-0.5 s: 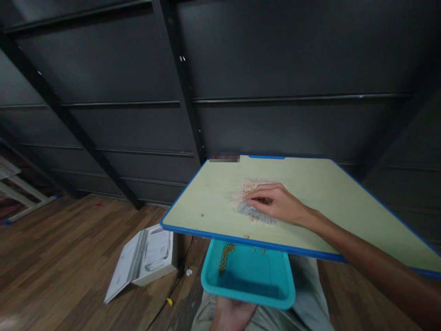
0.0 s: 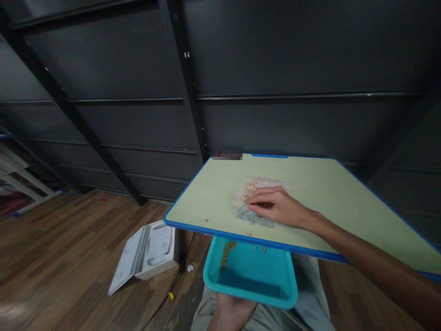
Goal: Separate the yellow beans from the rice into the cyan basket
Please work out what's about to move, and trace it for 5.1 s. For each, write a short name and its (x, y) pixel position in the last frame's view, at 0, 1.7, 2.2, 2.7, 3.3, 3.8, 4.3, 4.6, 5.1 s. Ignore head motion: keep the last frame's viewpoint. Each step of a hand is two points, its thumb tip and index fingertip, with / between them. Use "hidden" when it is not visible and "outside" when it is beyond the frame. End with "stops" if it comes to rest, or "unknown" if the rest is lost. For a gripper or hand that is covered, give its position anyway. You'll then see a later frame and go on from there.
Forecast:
clear plastic protractor: (254, 215) (253, 201) (252, 199) (250, 202) (250, 200) (248, 204) (251, 208) (251, 211) (252, 219)
cyan plastic basket: (251, 270) (261, 270) hidden hidden (258, 272) stops
left hand: (233, 257)/(247, 251) (239, 266)/(250, 254) unknown
right hand: (253, 210)/(244, 207) (252, 193)/(246, 193) (252, 192)/(245, 189) (253, 193)/(248, 190) (252, 192)/(249, 190) (251, 197)/(247, 195) (251, 200)/(247, 198) (251, 202)/(248, 202) (251, 211)/(248, 212)

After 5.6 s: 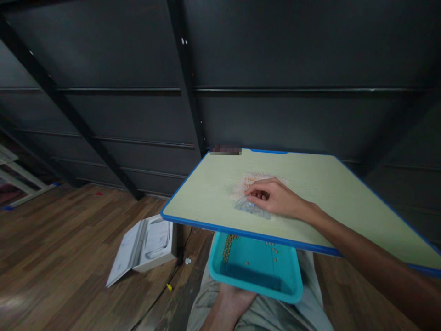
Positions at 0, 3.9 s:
clear plastic protractor: (252, 207) (247, 190)
right hand: (250, 199)/(246, 200) (252, 185)/(250, 185)

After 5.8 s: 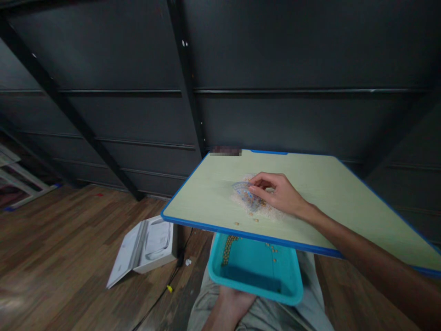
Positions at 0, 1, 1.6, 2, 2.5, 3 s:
clear plastic protractor: (247, 195) (245, 212) (247, 222) (249, 205) (251, 204) (249, 219)
right hand: (252, 190)/(249, 189) (245, 206)/(236, 201) (244, 216)/(236, 214) (247, 198)/(240, 196) (247, 196)/(240, 194) (244, 211)/(236, 210)

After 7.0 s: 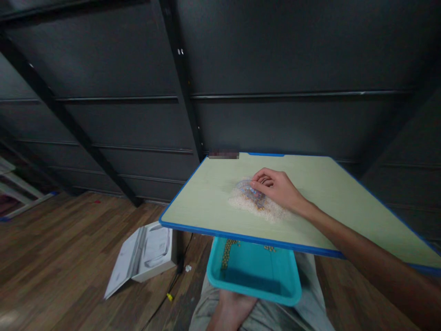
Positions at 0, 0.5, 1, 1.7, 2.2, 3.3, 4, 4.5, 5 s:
clear plastic protractor: (250, 191) (250, 196) (247, 205) (249, 205) (248, 209) (247, 219) (246, 224) stops
right hand: (253, 185)/(253, 185) (251, 189)/(251, 188) (246, 198)/(245, 198) (247, 196)/(244, 197) (245, 202)/(244, 202) (244, 211)/(241, 211) (242, 216)/(240, 216) stops

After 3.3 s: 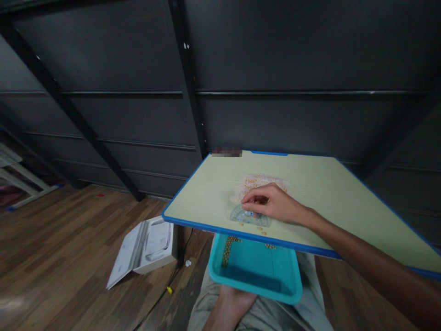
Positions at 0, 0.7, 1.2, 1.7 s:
left hand: (230, 251)/(251, 244) (238, 250)/(251, 238) (239, 248)/(252, 241) unknown

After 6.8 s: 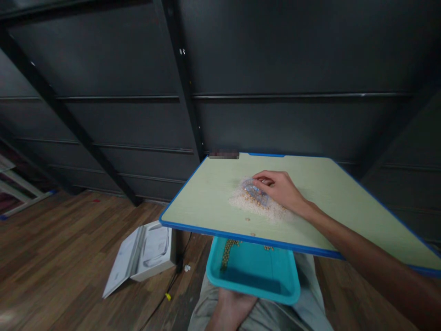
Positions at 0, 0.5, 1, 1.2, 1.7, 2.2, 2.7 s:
clear plastic protractor: (254, 191) (253, 194) (254, 198) (254, 200) (251, 204) (249, 208) (247, 214)
right hand: (257, 183)/(253, 182) (255, 185)/(250, 184) (252, 189)/(247, 187) (251, 191)/(246, 190) (248, 196)/(242, 196) (247, 200)/(241, 199) (245, 206)/(239, 205)

